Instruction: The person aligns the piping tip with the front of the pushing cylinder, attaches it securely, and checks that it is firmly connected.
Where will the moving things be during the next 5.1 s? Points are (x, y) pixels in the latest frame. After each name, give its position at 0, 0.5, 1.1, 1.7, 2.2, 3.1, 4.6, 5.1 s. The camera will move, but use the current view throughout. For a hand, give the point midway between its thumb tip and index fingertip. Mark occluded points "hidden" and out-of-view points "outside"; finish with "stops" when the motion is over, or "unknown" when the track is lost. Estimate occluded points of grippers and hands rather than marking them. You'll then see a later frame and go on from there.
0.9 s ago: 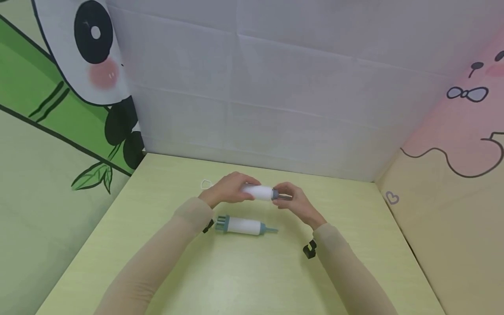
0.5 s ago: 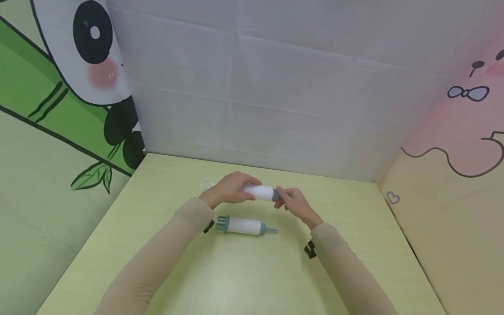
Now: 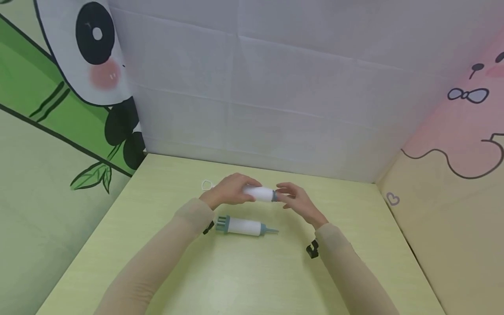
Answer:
right hand: (269, 190) (269, 195) (268, 196) (268, 196) (268, 197) (266, 199) (278, 203) (277, 202)

